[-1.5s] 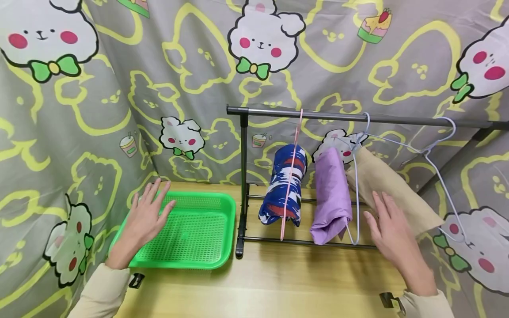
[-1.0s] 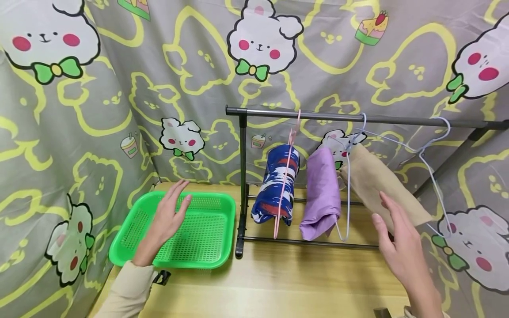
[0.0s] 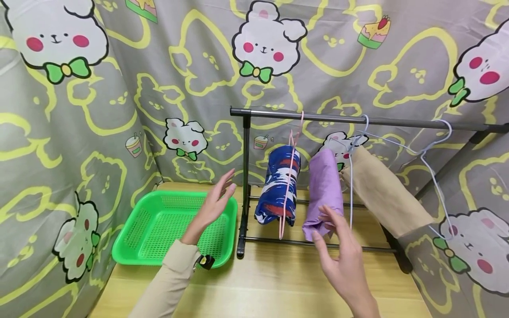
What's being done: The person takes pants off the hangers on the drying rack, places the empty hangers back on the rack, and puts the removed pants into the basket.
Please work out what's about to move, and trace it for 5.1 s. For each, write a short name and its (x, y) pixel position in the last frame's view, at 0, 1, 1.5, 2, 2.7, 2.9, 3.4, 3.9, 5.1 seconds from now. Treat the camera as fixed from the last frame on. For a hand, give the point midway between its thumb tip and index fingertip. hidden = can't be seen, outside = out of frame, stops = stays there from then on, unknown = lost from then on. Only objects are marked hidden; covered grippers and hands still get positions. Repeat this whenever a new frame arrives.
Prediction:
blue, white and red patterned pants: (280, 185) (280, 185) (283, 186) (278, 189) (278, 192) (275, 191) (286, 188) (287, 197) (288, 249)
pink hanger: (293, 156) (293, 155) (298, 157) (297, 157) (299, 158) (297, 158) (307, 157) (314, 161) (301, 212)
left hand: (234, 177) (245, 163) (246, 166) (246, 166) (246, 166) (246, 166) (247, 166) (246, 166) (238, 213)
right hand: (321, 221) (286, 208) (296, 207) (306, 207) (316, 209) (315, 209) (320, 211) (336, 230) (341, 274)

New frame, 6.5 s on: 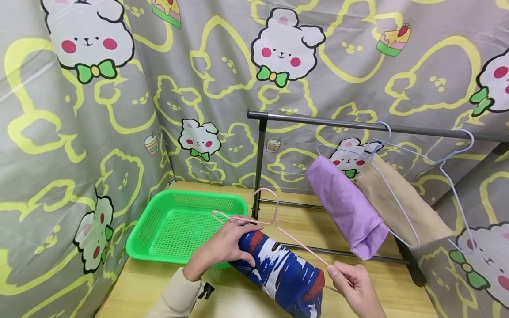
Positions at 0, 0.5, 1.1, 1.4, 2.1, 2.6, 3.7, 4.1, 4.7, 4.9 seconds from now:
blue, white and red patterned pants: (278, 272) (280, 274) (280, 275) (281, 275) (282, 269) (281, 266) (283, 278) (278, 272) (254, 258) (250, 256)
pink hanger: (280, 230) (280, 234) (276, 230) (267, 233) (270, 227) (276, 228) (274, 234) (288, 234) (317, 220) (323, 206)
left hand: (260, 248) (257, 259) (256, 258) (260, 257) (257, 255) (254, 254) (259, 264) (252, 260) (228, 254) (226, 256)
right hand: (336, 281) (336, 282) (322, 270) (311, 267) (311, 263) (315, 266) (313, 272) (325, 277) (345, 276) (344, 262)

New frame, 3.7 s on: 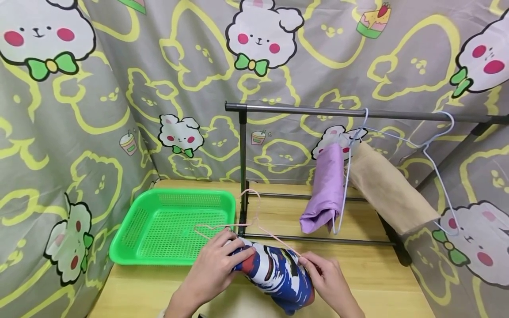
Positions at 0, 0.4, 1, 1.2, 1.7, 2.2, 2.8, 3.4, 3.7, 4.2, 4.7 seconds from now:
blue, white and red patterned pants: (272, 272) (266, 266) (242, 254) (238, 253) (237, 254) (238, 248) (238, 250) (239, 256) (237, 262) (229, 258) (200, 225)
pink hanger: (262, 229) (276, 227) (305, 212) (309, 197) (319, 156) (314, 155) stops
left hand: (246, 261) (239, 258) (215, 253) (213, 255) (212, 257) (213, 251) (214, 254) (219, 258) (221, 261) (209, 259) (180, 228)
right hand: (302, 264) (314, 267) (333, 265) (331, 251) (326, 210) (321, 202) (318, 206) (259, 249) (253, 264) (247, 255) (219, 223)

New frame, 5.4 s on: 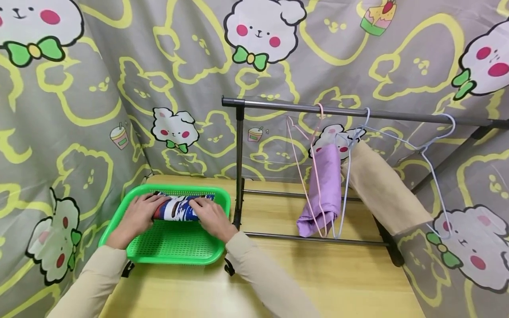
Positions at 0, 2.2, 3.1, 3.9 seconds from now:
blue, white and red patterned pants: (178, 208) (181, 233) (165, 236) (165, 236)
right hand: (193, 210) (201, 236) (299, 213) (347, 197)

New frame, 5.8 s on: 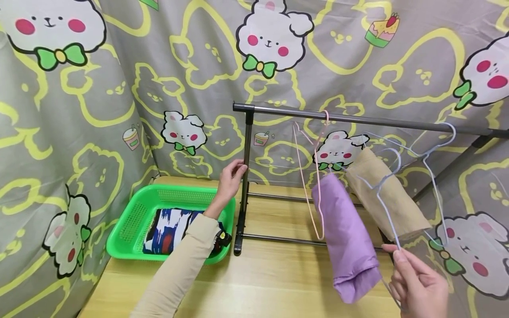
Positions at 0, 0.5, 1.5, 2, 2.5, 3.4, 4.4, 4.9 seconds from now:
purple pants: (347, 237) (330, 258) (300, 267) (282, 276) (289, 281) (289, 282) (294, 284) (289, 281)
light blue hanger: (379, 195) (351, 218) (316, 238) (289, 243) (285, 247) (278, 246) (271, 237) (273, 242)
left hand: (247, 164) (243, 167) (237, 210) (252, 241) (253, 256) (249, 260) (255, 257) (250, 255)
right hand: (394, 251) (374, 270) (349, 287) (331, 287) (338, 285) (328, 276) (313, 270) (314, 273)

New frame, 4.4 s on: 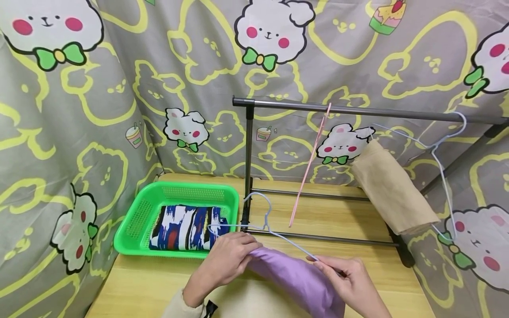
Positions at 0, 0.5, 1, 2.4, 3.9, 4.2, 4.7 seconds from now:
purple pants: (297, 280) (292, 277) (295, 279) (276, 268) (215, 228) (212, 226) (210, 227)
light blue hanger: (274, 233) (276, 238) (291, 242) (282, 229) (314, 206) (311, 178) (298, 171)
left hand: (258, 253) (253, 250) (248, 253) (228, 241) (171, 225) (168, 225) (166, 227)
right hand: (316, 265) (318, 269) (331, 276) (321, 263) (342, 260) (329, 233) (310, 216)

